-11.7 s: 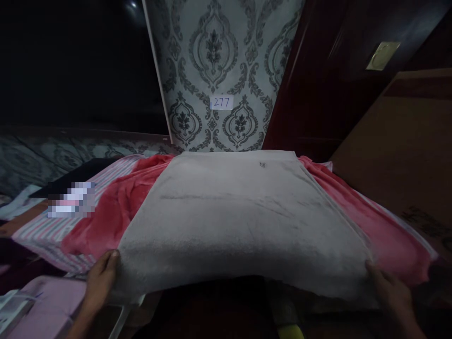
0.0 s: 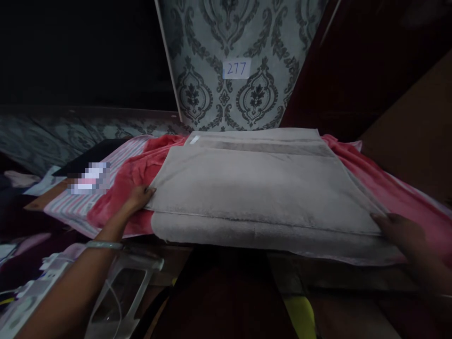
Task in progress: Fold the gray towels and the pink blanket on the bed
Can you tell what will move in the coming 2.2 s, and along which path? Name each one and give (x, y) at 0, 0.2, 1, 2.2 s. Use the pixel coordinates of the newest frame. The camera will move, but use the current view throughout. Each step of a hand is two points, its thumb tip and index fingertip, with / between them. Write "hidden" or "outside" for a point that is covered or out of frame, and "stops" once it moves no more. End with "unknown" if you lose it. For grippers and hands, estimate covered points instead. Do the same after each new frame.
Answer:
left hand: (154, 190)/(150, 194) (158, 184)/(156, 185) (178, 157)/(173, 150) (195, 154)/(188, 148)

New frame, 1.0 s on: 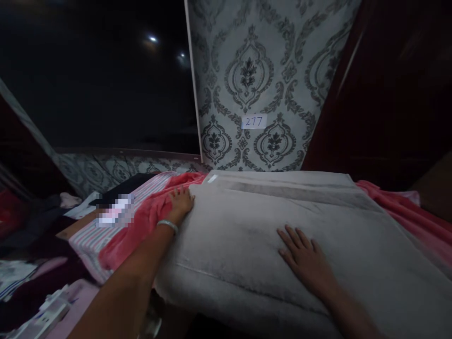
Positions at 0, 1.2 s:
left hand: (197, 195)/(193, 188) (213, 192)/(208, 185)
right hand: (279, 248)/(277, 230) (349, 214)/(347, 207)

